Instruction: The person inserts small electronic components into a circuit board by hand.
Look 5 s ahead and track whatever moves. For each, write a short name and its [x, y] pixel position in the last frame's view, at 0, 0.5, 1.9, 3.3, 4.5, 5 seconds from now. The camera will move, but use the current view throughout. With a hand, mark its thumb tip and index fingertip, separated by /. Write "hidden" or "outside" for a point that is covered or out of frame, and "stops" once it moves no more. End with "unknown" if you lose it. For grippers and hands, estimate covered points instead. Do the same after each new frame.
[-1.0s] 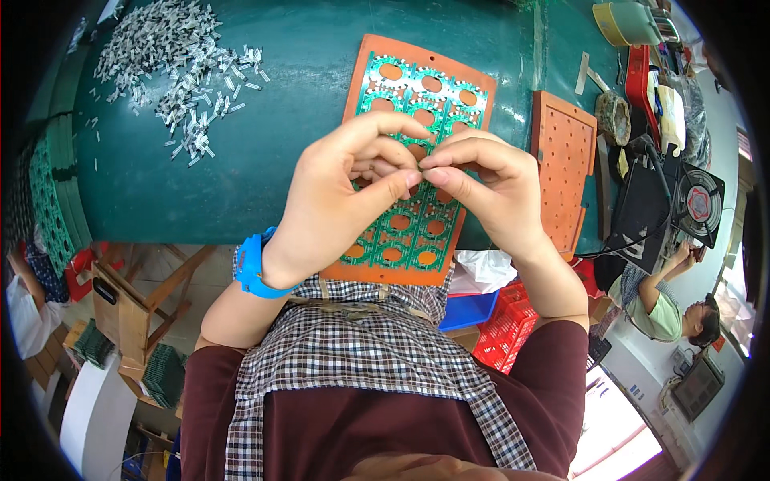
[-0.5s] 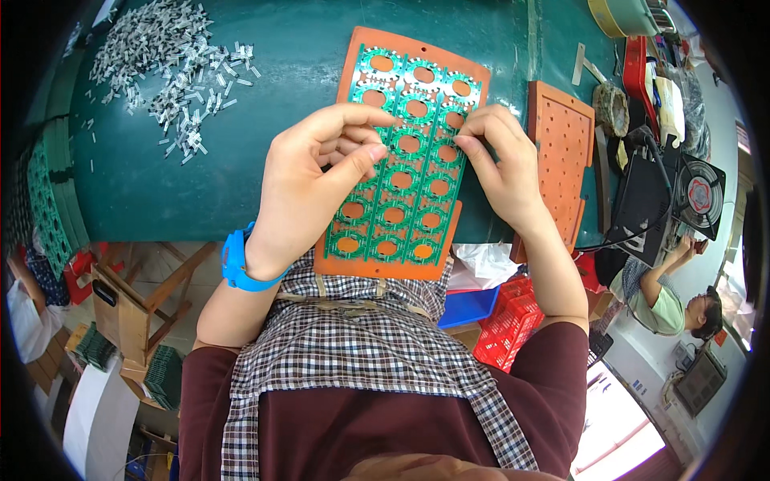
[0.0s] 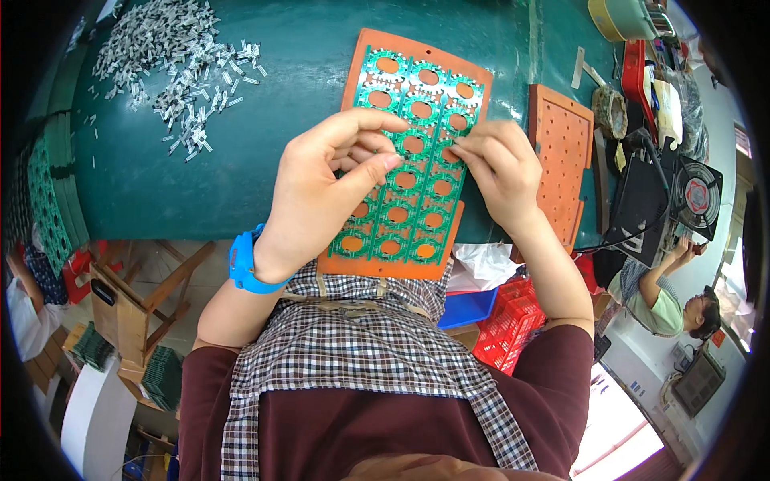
small grey electronic component: [451, 147] [454, 177] [451, 192] [429, 230] [434, 210] [442, 198]
left hand: [392, 159]/[398, 125] [427, 197]/[436, 151] [280, 89]/[270, 55] [429, 218]/[436, 226] [216, 87]/[208, 91] [210, 86]/[210, 70]
right hand: [458, 149]/[467, 138] [456, 177]/[460, 166] [457, 197]/[461, 190] [420, 237]/[436, 227] [439, 215]/[443, 213] [446, 202]/[452, 197]

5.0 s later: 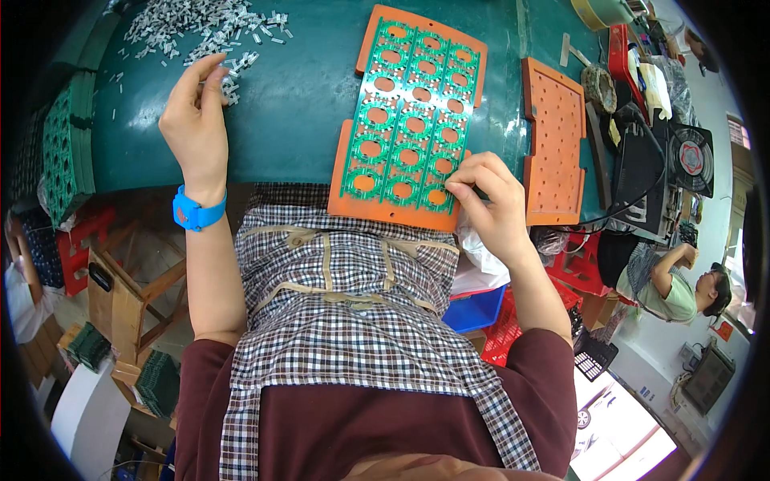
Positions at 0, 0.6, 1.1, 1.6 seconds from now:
left hand: [222, 73]/[223, 58] [213, 58]/[215, 44] [218, 62]/[222, 50] [327, 231]/[357, 128]

